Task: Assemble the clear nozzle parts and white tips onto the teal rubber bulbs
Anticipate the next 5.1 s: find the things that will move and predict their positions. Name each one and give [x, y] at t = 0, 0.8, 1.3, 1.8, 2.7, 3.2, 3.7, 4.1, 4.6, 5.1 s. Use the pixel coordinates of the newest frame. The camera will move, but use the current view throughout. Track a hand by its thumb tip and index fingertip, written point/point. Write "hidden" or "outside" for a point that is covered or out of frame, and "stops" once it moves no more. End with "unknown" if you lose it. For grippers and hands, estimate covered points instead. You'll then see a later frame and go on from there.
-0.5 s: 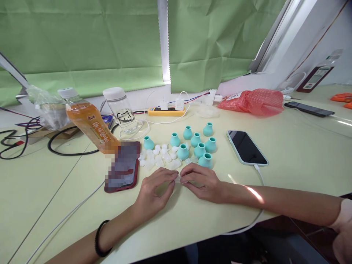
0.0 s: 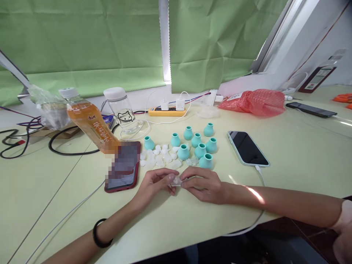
teal rubber bulb: [206, 162] [206, 162] [206, 162] [206, 163] [193, 176] [193, 181] [198, 180] [208, 156] [215, 151] [212, 154]
clear plastic nozzle: [176, 181] [177, 183] [176, 185] [176, 178] [175, 178] [176, 182] [178, 184] [190, 148] [198, 142] [194, 145]
left hand: [175, 177]/[180, 174] [174, 175]/[180, 180] [179, 182]/[179, 185] [174, 179]/[172, 178] [176, 182]/[177, 178] [178, 190]/[181, 182] [179, 198]/[185, 174] [173, 166]/[175, 159] [172, 147]/[174, 146] [175, 150]/[174, 151]
right hand: [187, 186]/[184, 190] [186, 187]/[182, 193] [187, 187]/[181, 194] [205, 163]/[213, 156] [191, 179]/[188, 175] [191, 186]/[188, 186] [189, 195]/[185, 183] [199, 154]/[198, 153] [205, 148]/[201, 144] [202, 150]/[198, 148]

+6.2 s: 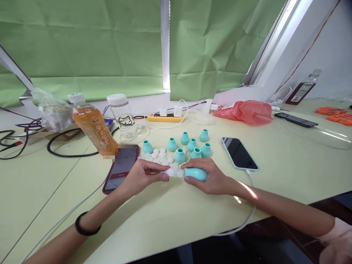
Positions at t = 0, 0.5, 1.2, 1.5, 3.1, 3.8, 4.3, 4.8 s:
teal rubber bulb: [196, 175] [197, 179] [166, 139] [160, 132] [159, 136] stops
clear plastic nozzle: [178, 172] [179, 177] [160, 132] [157, 124] [158, 128] stops
clear plastic nozzle: hidden hidden hidden hidden hidden [181, 208] [182, 182] [181, 182]
white tip: [169, 172] [171, 176] [158, 128] [155, 118] [157, 124] stops
right hand: [186, 180]/[183, 171] [187, 185]/[181, 173] [194, 167]/[192, 149] [189, 172]/[186, 166] [196, 167]/[186, 169] [187, 210]/[180, 203] [181, 187]/[178, 182] [180, 189]/[182, 176]

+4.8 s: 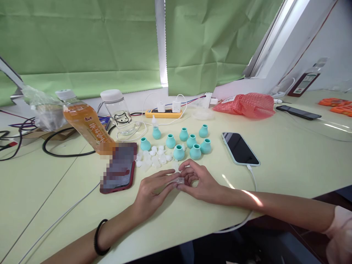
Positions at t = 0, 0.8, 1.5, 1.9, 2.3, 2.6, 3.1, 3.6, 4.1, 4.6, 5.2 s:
teal rubber bulb: [179, 153] [179, 153] [179, 153] [179, 153] [179, 153] [179, 153] [178, 151] [162, 173] [162, 187] [164, 191] [152, 183]
clear plastic nozzle: [179, 180] [177, 183] [176, 184] [176, 185] [177, 186] [177, 181] [192, 148] [184, 166] [180, 181] [180, 182] [168, 175]
left hand: [174, 185]/[182, 177] [177, 189]/[184, 178] [177, 190]/[180, 179] [177, 193]/[180, 177] [177, 191]/[181, 177] [177, 190]/[178, 176] [182, 154]/[175, 148] [168, 176]/[170, 166] [176, 190]/[175, 183] [175, 192]/[175, 181] [165, 182]/[161, 175]
right hand: [179, 187]/[180, 174] [179, 188]/[177, 168] [180, 190]/[177, 173] [180, 192]/[177, 175] [181, 194]/[180, 178] [181, 188]/[177, 173] [194, 154]/[195, 143] [189, 171]/[187, 163] [185, 188]/[177, 179] [180, 189]/[176, 183] [181, 181]/[171, 166]

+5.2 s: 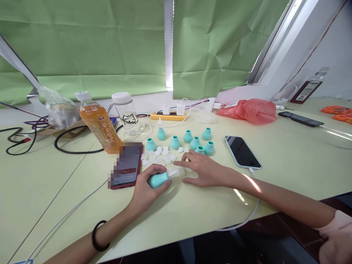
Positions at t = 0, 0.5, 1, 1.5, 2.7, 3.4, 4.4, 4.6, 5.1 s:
teal rubber bulb: [158, 180] [153, 176] [154, 177] [155, 181] [169, 114] hidden [173, 134] stops
clear plastic nozzle: [173, 173] [165, 170] [166, 170] [168, 174] [179, 105] hidden [177, 126] stops
white tip: hidden hidden [175, 148] [176, 169] [187, 101] hidden [178, 121] stops
left hand: [171, 180]/[167, 172] [167, 174]/[164, 173] [169, 175]/[166, 174] [169, 176]/[168, 179] [159, 174]/[159, 159] [166, 184]/[173, 186] [169, 177]/[167, 174] [169, 178]/[167, 174] [169, 177]/[169, 171]
right hand: [185, 179]/[176, 165] [177, 159]/[174, 152] [177, 152]/[173, 149] [180, 175]/[174, 167] [184, 105]/[184, 101] [173, 140]/[166, 139] [181, 169]/[179, 168] [179, 166]/[178, 169] [171, 172]/[165, 172]

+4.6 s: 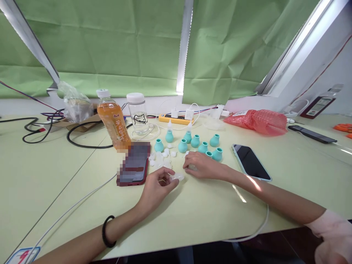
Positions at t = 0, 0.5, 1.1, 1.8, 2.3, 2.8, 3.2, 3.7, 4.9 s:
teal rubber bulb: [183, 146] [183, 146] [183, 146] [183, 146] [183, 146] [182, 147] [192, 160] [193, 173] [177, 183]
clear plastic nozzle: [177, 177] [177, 175] [175, 174] [176, 174] [175, 174] [176, 171] [174, 170] [179, 176] [167, 169]
left hand: [178, 180]/[175, 176] [178, 179]/[178, 174] [178, 178]/[177, 173] [177, 177]/[177, 172] [176, 176]/[174, 172] [175, 174]/[178, 164] [177, 176]/[175, 166] [180, 180]/[183, 181] [171, 168]/[174, 172]
right hand: [187, 169]/[186, 172] [181, 174]/[175, 173] [182, 177]/[175, 172] [181, 180]/[174, 172] [181, 175]/[176, 161] [182, 149]/[183, 144] [192, 166]/[188, 158] [193, 172]/[189, 173] [190, 157]/[187, 150]

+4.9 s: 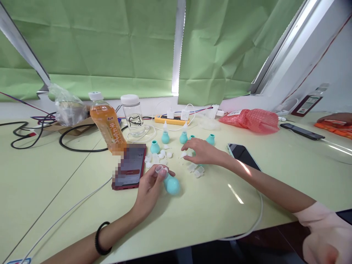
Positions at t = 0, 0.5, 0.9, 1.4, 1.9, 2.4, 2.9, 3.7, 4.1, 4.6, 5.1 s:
teal rubber bulb: [172, 186] [160, 197] [165, 195] [165, 192] [165, 194] [186, 138] [198, 136] stops
clear plastic nozzle: [162, 172] [165, 176] [175, 182] [175, 185] [176, 185] [196, 127] [200, 128] stops
white tip: [169, 154] [169, 155] [180, 174] [181, 180] [182, 181] [202, 121] [201, 124] stops
left hand: [166, 170]/[170, 173] [165, 175]/[168, 177] [177, 182]/[178, 188] [179, 188]/[182, 193] [180, 190]/[185, 186] [169, 175]/[173, 166] [174, 182]/[180, 185] [169, 179]/[175, 174] [164, 175]/[172, 169] [173, 185]/[180, 174] [177, 188]/[179, 170]
right hand: [186, 158]/[183, 151] [173, 157]/[170, 154] [186, 178]/[179, 174] [188, 184]/[179, 180] [187, 187]/[179, 183] [199, 119]/[200, 123] [200, 121]/[201, 124] [169, 165]/[166, 165] [178, 164]/[177, 166] [183, 184]/[181, 184] [183, 187]/[181, 187]

